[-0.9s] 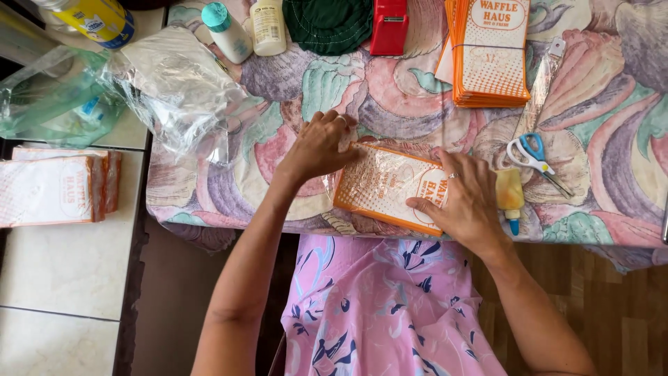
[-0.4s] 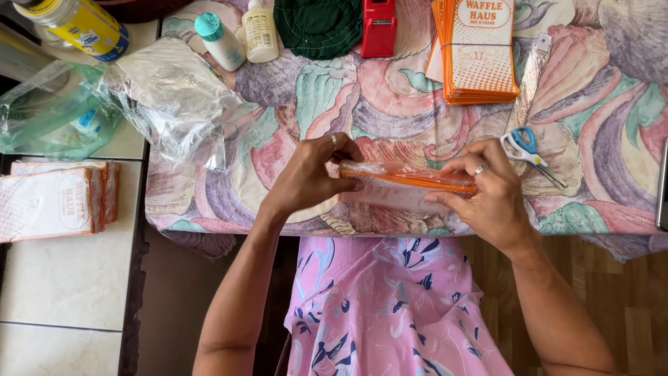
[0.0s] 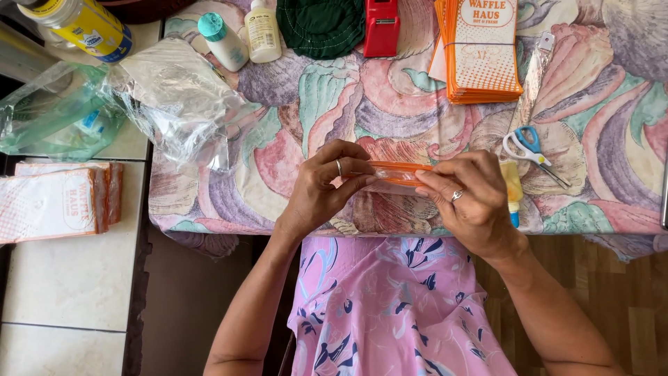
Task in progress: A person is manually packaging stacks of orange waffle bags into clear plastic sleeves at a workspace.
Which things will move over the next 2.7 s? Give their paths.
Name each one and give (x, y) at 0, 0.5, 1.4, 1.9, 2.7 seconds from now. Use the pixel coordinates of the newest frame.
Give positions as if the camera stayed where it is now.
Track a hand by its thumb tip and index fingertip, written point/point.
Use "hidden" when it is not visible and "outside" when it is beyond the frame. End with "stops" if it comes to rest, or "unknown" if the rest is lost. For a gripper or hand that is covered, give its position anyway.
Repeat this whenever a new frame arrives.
left hand: (375, 177)/(373, 173) (378, 172)/(373, 164) (373, 171)/(366, 152) (358, 165)/(362, 153) (378, 175)/(380, 167)
right hand: (419, 187)/(422, 176) (419, 174)/(425, 178) (381, 167)/(385, 173) (378, 166)/(385, 173) (378, 175)/(382, 167)

